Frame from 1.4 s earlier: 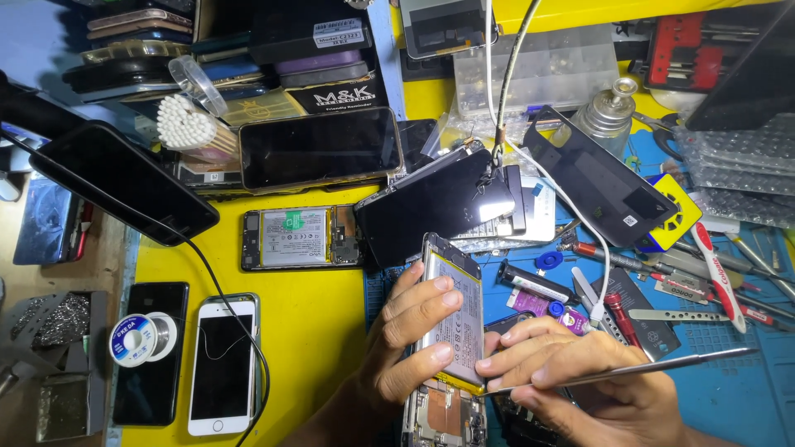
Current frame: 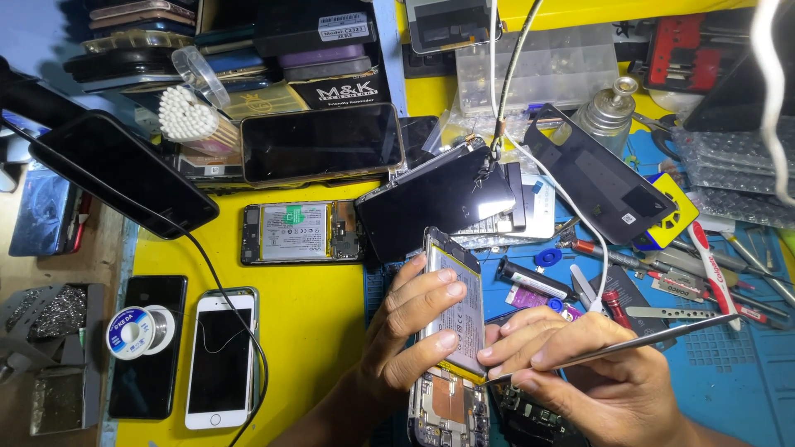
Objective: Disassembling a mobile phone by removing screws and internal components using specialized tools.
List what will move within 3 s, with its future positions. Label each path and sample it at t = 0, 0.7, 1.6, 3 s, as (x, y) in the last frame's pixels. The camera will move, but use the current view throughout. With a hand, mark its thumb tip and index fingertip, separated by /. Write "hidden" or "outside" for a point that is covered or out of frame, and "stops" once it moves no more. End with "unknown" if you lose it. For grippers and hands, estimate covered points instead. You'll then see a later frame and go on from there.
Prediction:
opened phone with exposed battery: (451, 338) (449, 343) (454, 393) (468, 388)
metal pry tool: (614, 348) (602, 346) (577, 331) (578, 322)
left hand: (464, 348)/(446, 337) (490, 340)/(446, 334) (464, 370)/(432, 325) (480, 362)/(428, 317)
right hand: (520, 384)/(542, 368) (518, 375)/(539, 366) (533, 357)/(543, 346) (525, 353)/(537, 342)

